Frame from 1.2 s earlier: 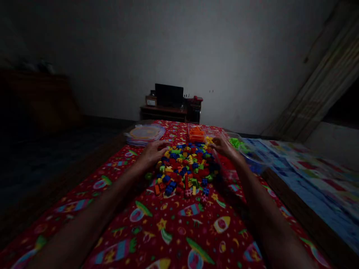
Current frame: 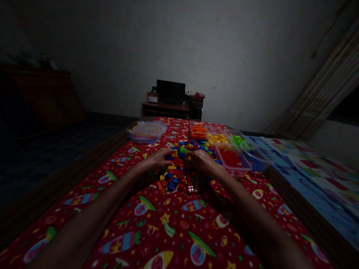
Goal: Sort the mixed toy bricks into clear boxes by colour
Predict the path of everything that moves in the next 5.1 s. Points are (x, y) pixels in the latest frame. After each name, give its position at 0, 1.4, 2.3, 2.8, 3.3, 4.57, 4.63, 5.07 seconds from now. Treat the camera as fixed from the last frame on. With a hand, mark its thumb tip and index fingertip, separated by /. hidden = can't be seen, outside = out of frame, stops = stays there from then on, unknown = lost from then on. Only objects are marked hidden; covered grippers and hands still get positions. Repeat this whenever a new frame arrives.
pile of mixed toy bricks: (182, 168) (191, 168) stops
yellow toy bricks: hidden hidden hidden hidden hidden hidden (212, 137) (222, 140)
left hand: (172, 163)/(176, 152) (171, 156)/(176, 155) (176, 170)/(179, 166) (174, 175)/(180, 175) (178, 172)/(173, 172) (185, 161)/(187, 152) (184, 161)/(187, 152) (184, 160)/(186, 149)
right hand: (191, 160)/(187, 161) (205, 152)/(202, 149) (207, 149)/(205, 148) (202, 160)/(202, 163) (201, 164)/(200, 161) (203, 148)/(203, 148) (210, 145)/(210, 145) (220, 142)/(219, 140)

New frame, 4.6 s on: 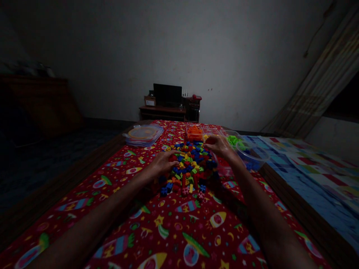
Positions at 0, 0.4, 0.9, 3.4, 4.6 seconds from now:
yellow toy bricks: (205, 138) (216, 140) hidden hidden hidden
left hand: (179, 163)/(181, 154) (179, 161)/(180, 151) (133, 185)/(138, 169) (174, 143)/(174, 150) (175, 142)/(175, 140)
right hand: (204, 146)/(205, 146) (214, 143)/(213, 141) (145, 216)/(141, 204) (196, 136)/(197, 139) unknown

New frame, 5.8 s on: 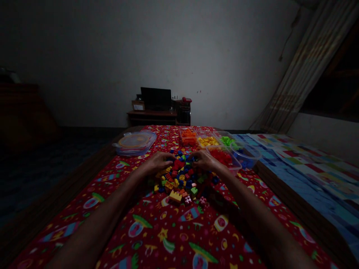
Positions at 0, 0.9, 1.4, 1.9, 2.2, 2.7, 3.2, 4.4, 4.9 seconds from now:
blue toy bricks: hidden hidden hidden (177, 158) (180, 155) (238, 135) hidden hidden hidden
left hand: (173, 163)/(176, 160) (170, 160)/(176, 149) (172, 154)/(172, 145) (175, 146)/(177, 149) (169, 140)/(178, 143) (174, 144)/(174, 139) (215, 202)/(217, 197) (174, 157)/(172, 154) (168, 160)/(170, 157)
right hand: (194, 164)/(187, 161) (191, 152)/(190, 149) (186, 155)/(183, 155) (178, 155)/(177, 154) (178, 156)/(177, 154) (234, 136)/(233, 134) (228, 136)/(227, 137) (198, 162)/(193, 162) (179, 168)/(178, 168)

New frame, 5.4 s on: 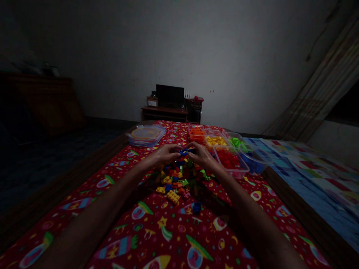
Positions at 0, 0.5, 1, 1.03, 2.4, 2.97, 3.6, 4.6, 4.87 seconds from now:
pile of mixed toy bricks: (181, 177) (181, 177) (185, 168) (185, 168) (182, 173) stops
blue toy bricks: (183, 153) (219, 137) hidden hidden hidden hidden hidden hidden hidden
green toy bricks: hidden hidden hidden hidden hidden hidden (176, 150) (215, 134) (238, 132)
left hand: (182, 155)/(183, 150) (185, 154)/(184, 152) (213, 221)/(224, 209) (212, 218)/(223, 207) (165, 162)/(167, 160) (169, 159)/(171, 157) (176, 152)/(177, 149) (173, 142)/(173, 141) (164, 140)/(164, 140)
right hand: (188, 154)/(185, 150) (214, 139)/(212, 137) (241, 139)/(240, 138) (238, 138)/(236, 137) (202, 159)/(192, 155) (193, 160)/(191, 162) (185, 150)/(187, 154) (215, 134)/(213, 132) (238, 132)/(236, 131)

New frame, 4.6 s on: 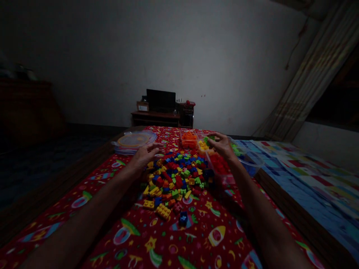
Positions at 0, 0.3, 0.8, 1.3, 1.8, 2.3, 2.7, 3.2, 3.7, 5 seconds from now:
pile of mixed toy bricks: (176, 181) (176, 181) (176, 181) (172, 184) (176, 189) stops
green toy bricks: (207, 140) (230, 136) hidden hidden hidden hidden hidden hidden hidden hidden
left hand: (163, 150)/(163, 148) (153, 148)/(154, 148) unknown
right hand: (207, 140)/(205, 138) (230, 136)/(228, 135) (195, 139)/(196, 142) (164, 158)/(168, 162) (194, 165)/(187, 163) (184, 175)/(181, 175) (194, 166)/(190, 167) (188, 170)/(186, 167) (194, 159)/(193, 162) (182, 184)/(176, 181)

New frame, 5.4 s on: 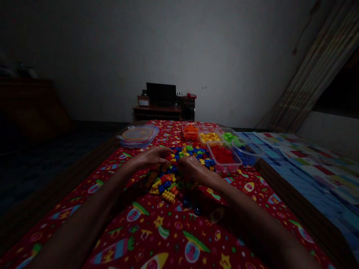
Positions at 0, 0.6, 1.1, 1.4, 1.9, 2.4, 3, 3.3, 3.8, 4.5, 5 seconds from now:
pile of mixed toy bricks: (174, 175) (174, 175) (174, 175) (174, 166) (180, 174) stops
red toy bricks: hidden (192, 149) (214, 141) hidden hidden hidden hidden hidden hidden hidden hidden
green toy bricks: hidden hidden hidden hidden hidden hidden hidden hidden hidden (183, 154) (224, 125)
left hand: (170, 163)/(174, 155) (184, 156)/(185, 151) (219, 234)/(231, 219) (199, 188)/(202, 188) (182, 160)/(185, 158) (174, 154)/(176, 153) (175, 165)/(177, 159) (171, 166)/(176, 160) (170, 162)/(172, 160) (180, 155)/(173, 163) (168, 144)/(167, 154)
right hand: (181, 168)/(181, 171) (195, 153)/(190, 150) (213, 141)/(211, 138) (199, 153)/(196, 152) (198, 157)/(194, 156) (191, 155)/(189, 153) (194, 152)/(195, 150) (194, 152)/(194, 152) unknown

